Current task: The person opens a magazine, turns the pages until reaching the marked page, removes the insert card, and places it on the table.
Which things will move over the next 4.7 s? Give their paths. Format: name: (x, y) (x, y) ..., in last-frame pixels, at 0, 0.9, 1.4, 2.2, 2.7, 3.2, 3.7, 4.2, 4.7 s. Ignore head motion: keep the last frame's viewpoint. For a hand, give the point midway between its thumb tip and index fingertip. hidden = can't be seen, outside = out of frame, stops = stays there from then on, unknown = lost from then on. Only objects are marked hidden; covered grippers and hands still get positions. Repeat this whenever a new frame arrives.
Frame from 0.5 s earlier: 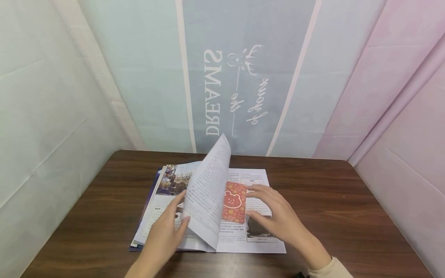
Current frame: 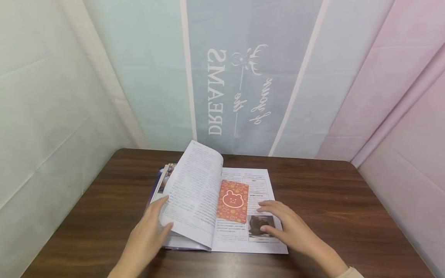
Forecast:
red card with a bear face: (233, 202) (233, 202) (233, 202) (233, 202) (233, 201) (231, 203) (233, 204) (250, 202) (283, 213)
left hand: (170, 213) (158, 228) (162, 230) stops
right hand: (263, 222) (277, 241) (277, 240) (252, 201) (237, 186) (232, 188) (234, 183) (250, 181) (278, 191)

